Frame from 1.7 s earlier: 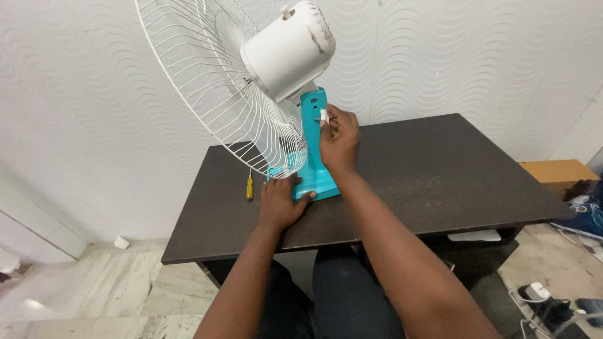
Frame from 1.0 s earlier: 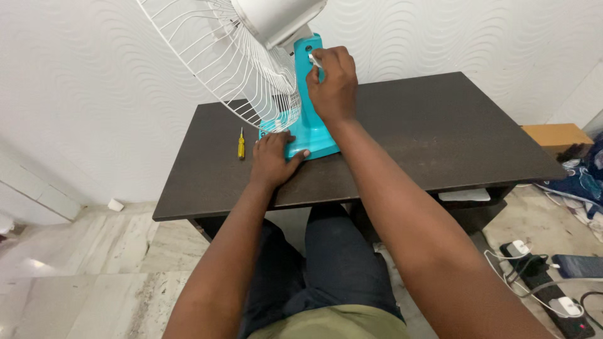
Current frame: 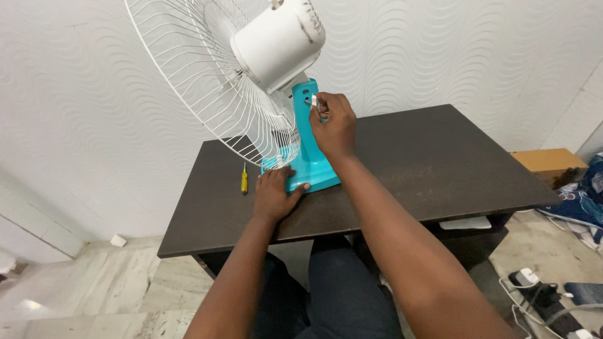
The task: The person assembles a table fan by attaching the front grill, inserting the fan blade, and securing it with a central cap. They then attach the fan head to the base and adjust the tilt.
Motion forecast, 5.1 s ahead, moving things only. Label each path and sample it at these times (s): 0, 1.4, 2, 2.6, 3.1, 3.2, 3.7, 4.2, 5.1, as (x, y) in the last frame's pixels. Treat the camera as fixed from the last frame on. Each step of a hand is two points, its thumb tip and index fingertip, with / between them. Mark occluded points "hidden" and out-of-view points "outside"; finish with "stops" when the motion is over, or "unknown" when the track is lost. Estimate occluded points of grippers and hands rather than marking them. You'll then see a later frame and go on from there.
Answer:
right hand: (313, 107)/(317, 96) (300, 95)/(312, 108) (301, 125)/(296, 106) (304, 102)/(313, 97) (301, 117)/(311, 100) (300, 115)/(319, 120) (301, 116)/(315, 109) (304, 120)/(307, 91) (307, 118)/(319, 94)

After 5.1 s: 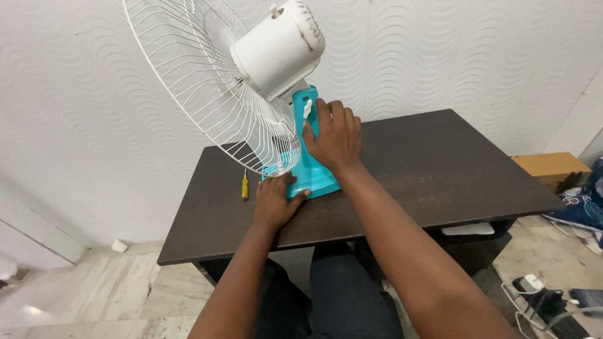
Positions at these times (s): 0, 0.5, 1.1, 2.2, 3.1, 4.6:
right hand: (307, 125)/(319, 101) (306, 127)/(316, 113) (308, 127)/(318, 121) (308, 125)/(303, 105) (311, 117)/(317, 110) (307, 121)/(303, 100)

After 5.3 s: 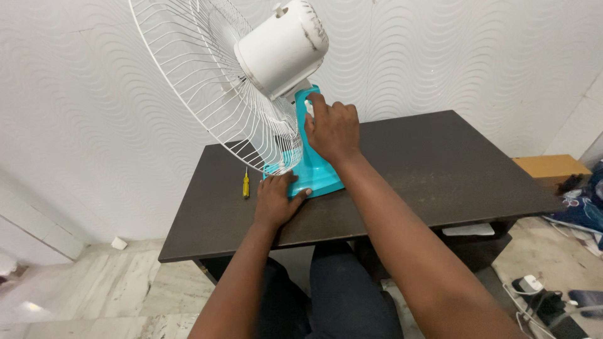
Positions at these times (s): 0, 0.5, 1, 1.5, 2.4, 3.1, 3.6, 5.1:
white table fan with turquoise base: (265, 84) (266, 85) (268, 83) (266, 87) (266, 84) (264, 85) (274, 81) (281, 79)
white wing screw knob: (309, 107) (311, 107) (312, 107) (310, 111) (307, 110) (323, 101) stops
left hand: (310, 192)/(292, 175) (312, 194)/(295, 177) (312, 193)/(295, 175) (311, 196)/(293, 177) (311, 194)/(293, 172) (306, 198)/(293, 176) (307, 191)/(300, 174) (299, 185)/(290, 174)
right hand: (310, 120)/(314, 101) (301, 120)/(310, 110) (306, 133)/(308, 126) (306, 131)/(311, 128) (314, 105)/(313, 122) (308, 189)/(323, 171) (327, 179)/(332, 164) (310, 203)/(322, 168)

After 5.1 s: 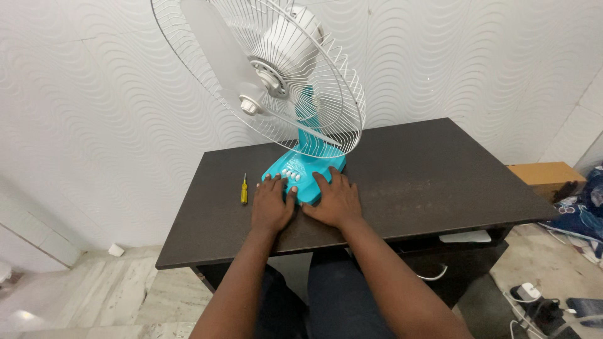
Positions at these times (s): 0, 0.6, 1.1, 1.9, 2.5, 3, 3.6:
white table fan with turquoise base: (275, 87) (278, 95) (279, 94) (282, 94) (284, 94) stops
left hand: (294, 189)/(285, 179) (300, 198)/(293, 182) (301, 197)/(284, 176) (300, 197)/(289, 182) (296, 197)/(290, 180) (294, 199)/(290, 183) (279, 184)/(276, 176)
right hand: (305, 207)/(317, 172) (320, 197)/(318, 172) (310, 198)/(312, 176) (314, 195)/(313, 174) (314, 195)/(314, 175) (315, 195)/(316, 176) (308, 189)/(314, 177)

